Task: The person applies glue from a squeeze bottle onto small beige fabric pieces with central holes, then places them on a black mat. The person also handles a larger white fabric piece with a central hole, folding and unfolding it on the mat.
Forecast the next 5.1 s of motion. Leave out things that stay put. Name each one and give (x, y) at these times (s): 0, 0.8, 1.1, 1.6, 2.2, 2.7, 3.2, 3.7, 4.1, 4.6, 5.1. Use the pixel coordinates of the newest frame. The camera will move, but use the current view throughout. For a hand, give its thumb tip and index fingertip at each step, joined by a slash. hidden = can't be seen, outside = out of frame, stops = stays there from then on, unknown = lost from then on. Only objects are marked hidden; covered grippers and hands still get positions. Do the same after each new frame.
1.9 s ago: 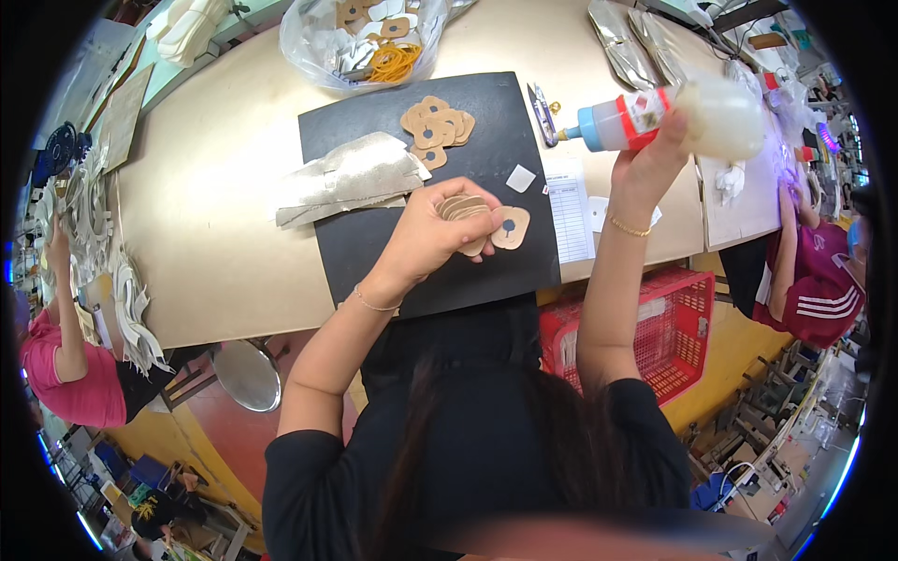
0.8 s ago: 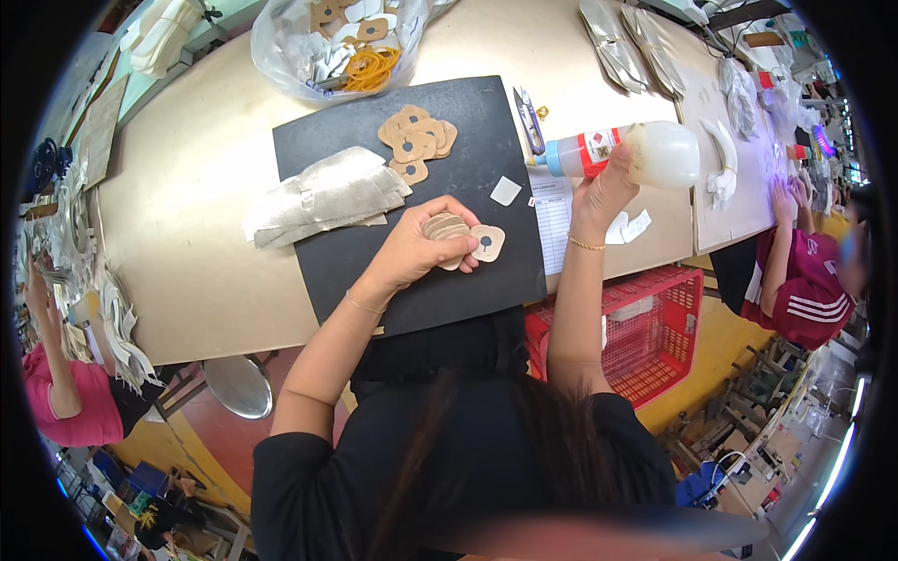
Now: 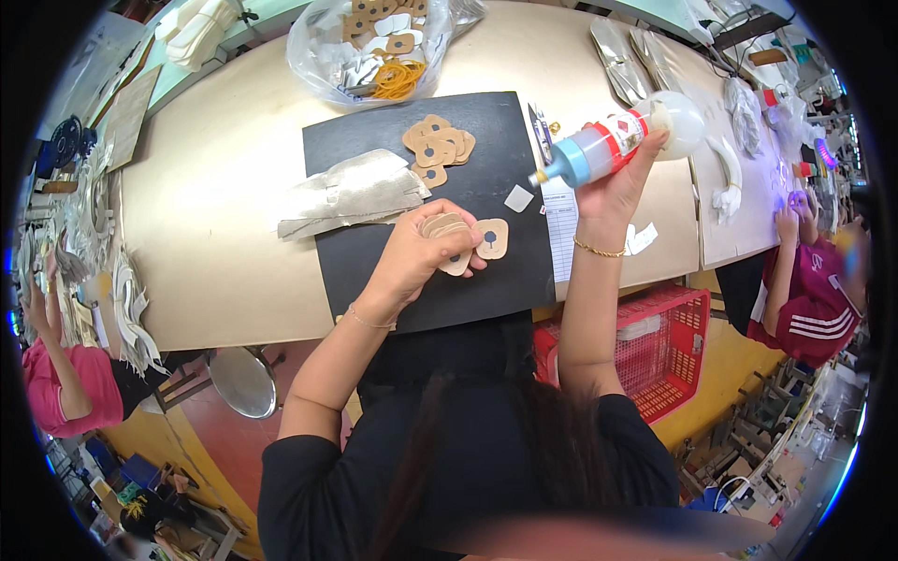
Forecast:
glue squeeze bottle with blue cap and red label: (626, 137) (675, 153) (675, 197) (682, 201) (658, 224) (685, 213) (675, 192) (663, 203) (644, 210) (644, 236) (652, 235)
stack of beige pieces with holes: (448, 237) (449, 214) (451, 210) (448, 208) (449, 196) (416, 138) (393, 162) (433, 196) (444, 203) (440, 197) (434, 176)
beige piece with central hole: (490, 237) (501, 225) (502, 221) (500, 217) (501, 202) (452, 145) (434, 132) stops
beige piece with central hole: hidden hidden hidden hidden hidden hidden (406, 156) (480, 201) (487, 210) (486, 201) (474, 182)
left hand: (481, 231)/(473, 226) (493, 223)/(486, 210) (494, 219)/(486, 207) (492, 216)/(484, 204) (492, 199)/(484, 189) (441, 145)/(435, 139) (405, 126)/(418, 117) (476, 204)/(465, 183) (487, 214)/(476, 194) (476, 192)/(472, 187) (465, 175)/(460, 170)
right hand: (664, 135)/(625, 112) (724, 176)/(660, 104) (664, 243)/(631, 129) (688, 268)/(660, 139) (662, 316)/(620, 173) (738, 267)/(660, 173) (724, 247)/(658, 152) (676, 257)/(646, 137) (609, 281)/(615, 144) (627, 314)/(621, 175) (646, 308)/(621, 187)

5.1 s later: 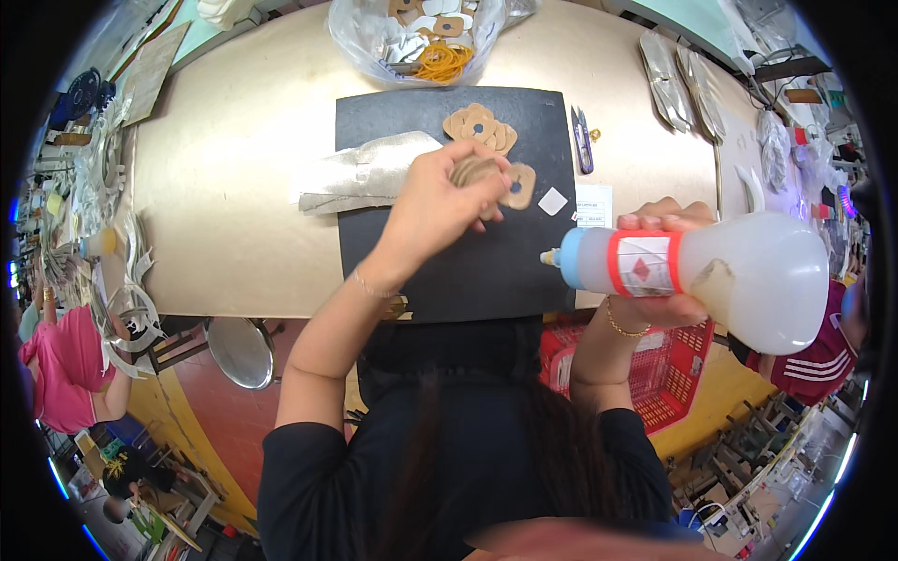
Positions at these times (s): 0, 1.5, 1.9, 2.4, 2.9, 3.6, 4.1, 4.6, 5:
glue squeeze bottle with blue cap and red label: (695, 272) (692, 254) (702, 273) (661, 288) (686, 271) (721, 256) (702, 264) (694, 259) (708, 266)
stack of beige pieces with holes: (476, 174) (472, 205) (469, 196) (476, 197) (480, 106) (470, 178) (469, 184) (484, 197) (483, 189)
beige piece with central hole: (515, 187) (449, 106) stops
beige piece with central hole: hidden (520, 213) (518, 207) (524, 199) (502, 116) (489, 103) stops
left hand: (509, 178)/(502, 171) (515, 214)/(513, 193) (511, 203)/(503, 192) (514, 196)/(509, 195) (499, 108)/(488, 106) (509, 182)/(508, 163) (513, 187)/(509, 169) (527, 205)/(522, 188) (520, 194)/(518, 188)
right hand: (679, 343)/(670, 219) (642, 331)/(670, 180) (681, 356)/(688, 208) (608, 346)/(627, 214) (661, 326)/(668, 216) (705, 338)/(715, 192) (673, 343)/(693, 199) (654, 336)/(683, 184) (675, 331)/(702, 195)

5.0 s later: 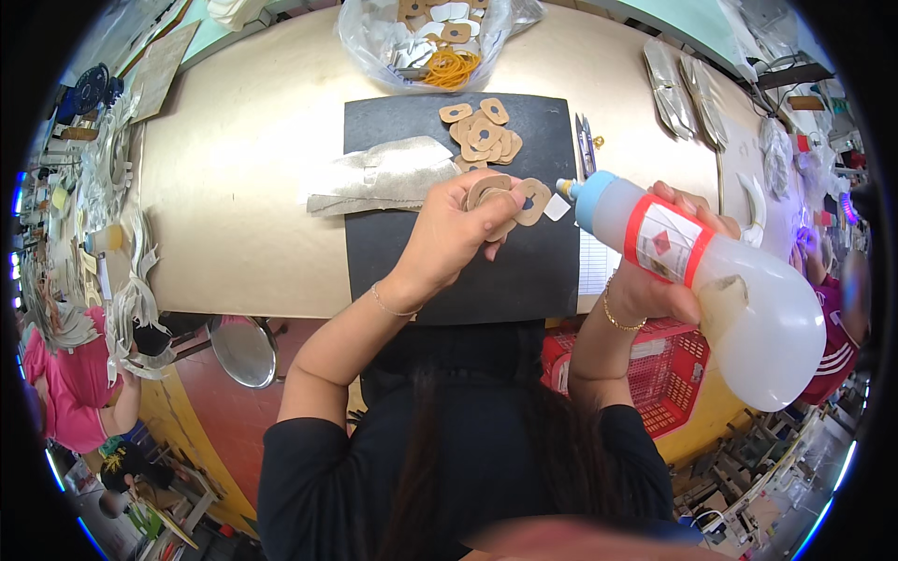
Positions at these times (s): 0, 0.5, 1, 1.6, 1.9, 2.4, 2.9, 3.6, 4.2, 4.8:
glue squeeze bottle with blue cap and red label: (706, 271) (676, 301) (686, 290) (687, 274) (704, 279) (713, 275) (683, 273) (684, 286) (698, 256) (722, 259)
stack of beige pieces with holes: (488, 194) (489, 192) (475, 171) (413, 119) (458, 166) (486, 192) (501, 201) (493, 188) (501, 196) (500, 114)
beige piece with central hole: (528, 202) (535, 197) (516, 180) (479, 134) stops
beige piece with central hole: hidden hidden hidden (425, 131) (499, 178) (534, 213) (538, 232) (537, 211) (543, 227) (519, 137)
left hand: (524, 199)/(522, 193) (529, 196)/(516, 194) (509, 176)/(498, 173) (434, 104)/(444, 96) (491, 171)/(493, 152) (531, 209)/(522, 195) (541, 221)/(529, 211) (538, 204)/(525, 193) (540, 217)/(531, 212) (527, 135)/(508, 132)
right hand: (673, 333)/(701, 202) (621, 364)/(666, 236) (652, 354)/(670, 230) (662, 337)/(667, 221) (686, 359)/(691, 217) (692, 360)/(708, 207) (628, 332)/(661, 200) (649, 356)/(656, 219) (682, 332)/(683, 186) (709, 296)/(723, 201)

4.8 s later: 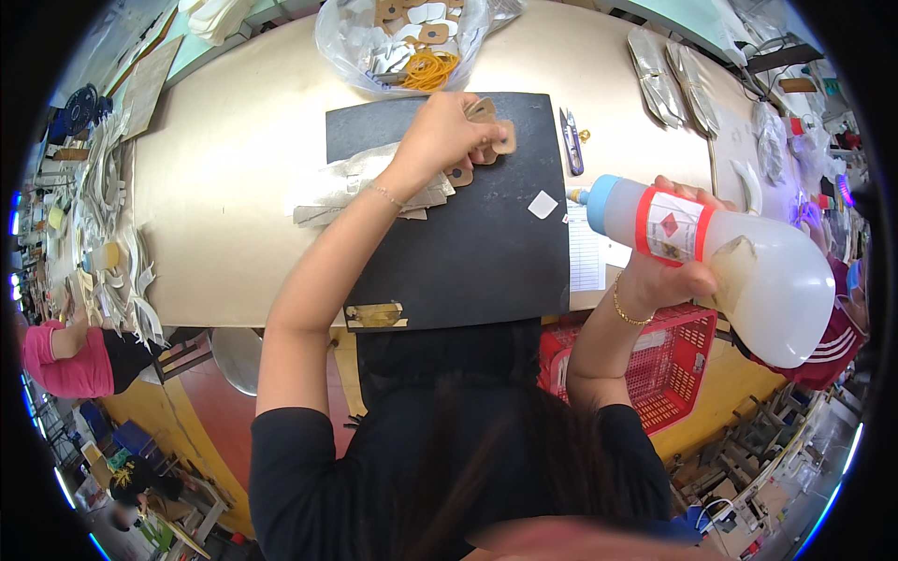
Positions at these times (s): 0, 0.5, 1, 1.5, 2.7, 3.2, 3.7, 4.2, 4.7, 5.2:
glue squeeze bottle with blue cap and red label: (713, 252) (713, 251) (691, 256) (698, 262) (722, 246) (710, 256) (697, 262) (695, 276) (705, 267) (715, 251)
stack of beige pieces with holes: (480, 114) (456, 153) (480, 183) (481, 182) (486, 165) (495, 181) (500, 189) (497, 187) (499, 153) (477, 162)
beige piece with central hole: hidden (488, 155) (520, 206) (525, 204) hidden (521, 142) stops
beige piece with central hole: hidden hidden hidden hidden (510, 170) (540, 209) (546, 214) (547, 206) (532, 173) (520, 158)
left hand: (508, 133)/(489, 131) (484, 149)/(490, 140) (525, 203)/(514, 195) (524, 199)/(513, 194) (510, 163)/(521, 155) (539, 205)/(534, 193) (546, 213)/(532, 206) (544, 205)/(530, 200) (531, 172)/(511, 166) (510, 184)/(504, 170)
right hand: (699, 294)/(713, 191) (700, 312)/(707, 185) (655, 331)/(678, 188) (674, 321)/(678, 189) (732, 296)/(717, 187) (697, 302)/(706, 182) (650, 311)/(683, 187) (661, 350)/(676, 213) (700, 330)/(699, 212) (712, 296)/(711, 190)

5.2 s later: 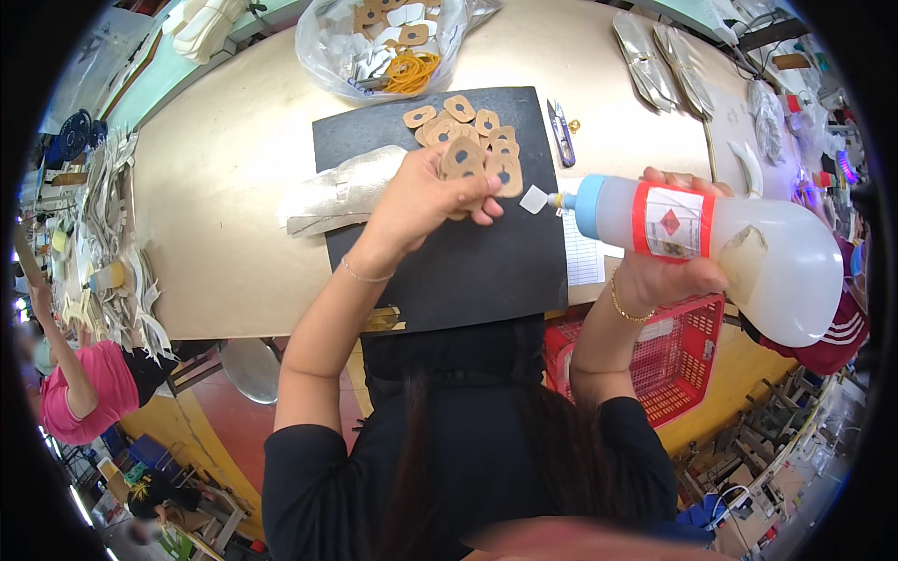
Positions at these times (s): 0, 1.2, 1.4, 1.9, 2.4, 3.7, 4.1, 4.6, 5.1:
glue squeeze bottle with blue cap and red label: (710, 238) (673, 268) (688, 253) (718, 239) (696, 242) (680, 280) (698, 275) (698, 265) (688, 242)
stack of beige pieces with holes: (462, 161) (488, 187) (480, 149) (460, 164) (485, 202) (482, 195) (447, 123) (414, 143) (476, 188)
beige piece with central hole: (504, 177) (527, 201) (512, 164) (497, 156) (480, 147) stops
beige piece with central hole: hidden hidden hidden (459, 149) (516, 203) (522, 190) (467, 135) (452, 131) (434, 127)
beige piece with central hole: hidden hidden hidden hidden hidden hidden hidden (444, 139) (519, 201)
left hand: (496, 182)/(491, 168) (522, 194)/(517, 192) (505, 163)/(497, 162) (489, 154)/(498, 144) (529, 216)/(507, 226) (524, 202)/(507, 185) (479, 132)/(458, 118) (450, 139)/(436, 116) (520, 210)/(508, 190)
right hand: (708, 288)/(704, 174) (618, 328)/(648, 197) (666, 328)/(683, 199) (722, 313)/(705, 170) (663, 326)/(684, 167) (610, 336)/(655, 203) (651, 331)/(681, 204) (660, 327)/(685, 191) (639, 314)/(673, 159)

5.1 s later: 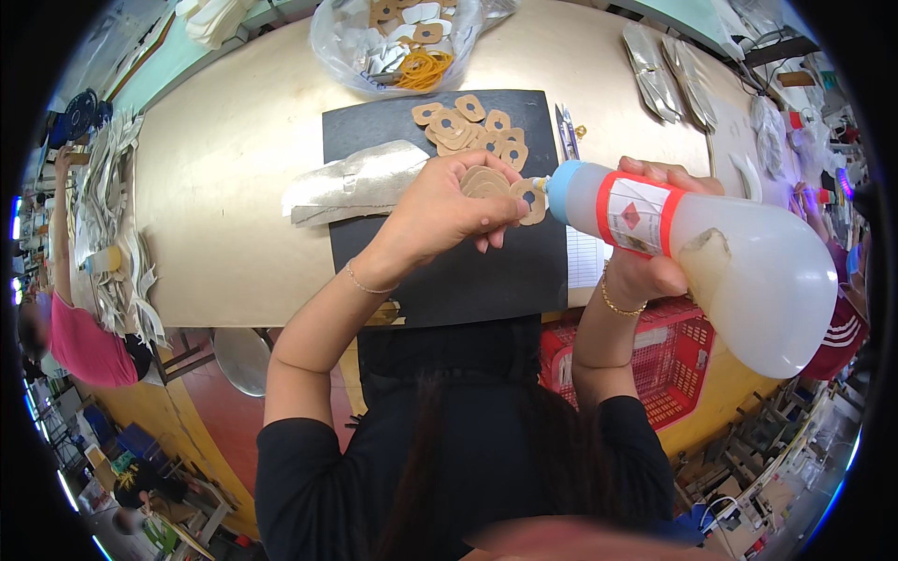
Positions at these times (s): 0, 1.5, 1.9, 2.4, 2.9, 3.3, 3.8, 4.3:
glue squeeze bottle with blue cap and red label: (692, 243) (706, 262) (716, 243) (690, 249) (701, 257) (690, 266) (699, 266) (714, 250)
stack of beige pieces with holes: (485, 185) (441, 140) (476, 183) (488, 196) (484, 193) (483, 188) (447, 147) (479, 188)
beige piece with central hole: (528, 199) hidden (478, 126) stops
beige piece with central hole: hidden (453, 123) (516, 187) (529, 209) (529, 207) (527, 201) (497, 137) (497, 137)
left hand: (528, 208)/(516, 188) (465, 114)/(467, 104) (514, 191)/(504, 183) (531, 210)/(517, 220) (530, 208)/(510, 219) (526, 200)/(504, 213) (475, 127)/(473, 117) (519, 201)/(510, 193)
right hand: (644, 310)/(679, 164) (701, 341)/(699, 201) (716, 310)/(712, 171) (642, 327)/(666, 170) (684, 320)/(685, 190) (661, 348)/(662, 198) (673, 329)/(678, 206) (700, 349)/(714, 190)

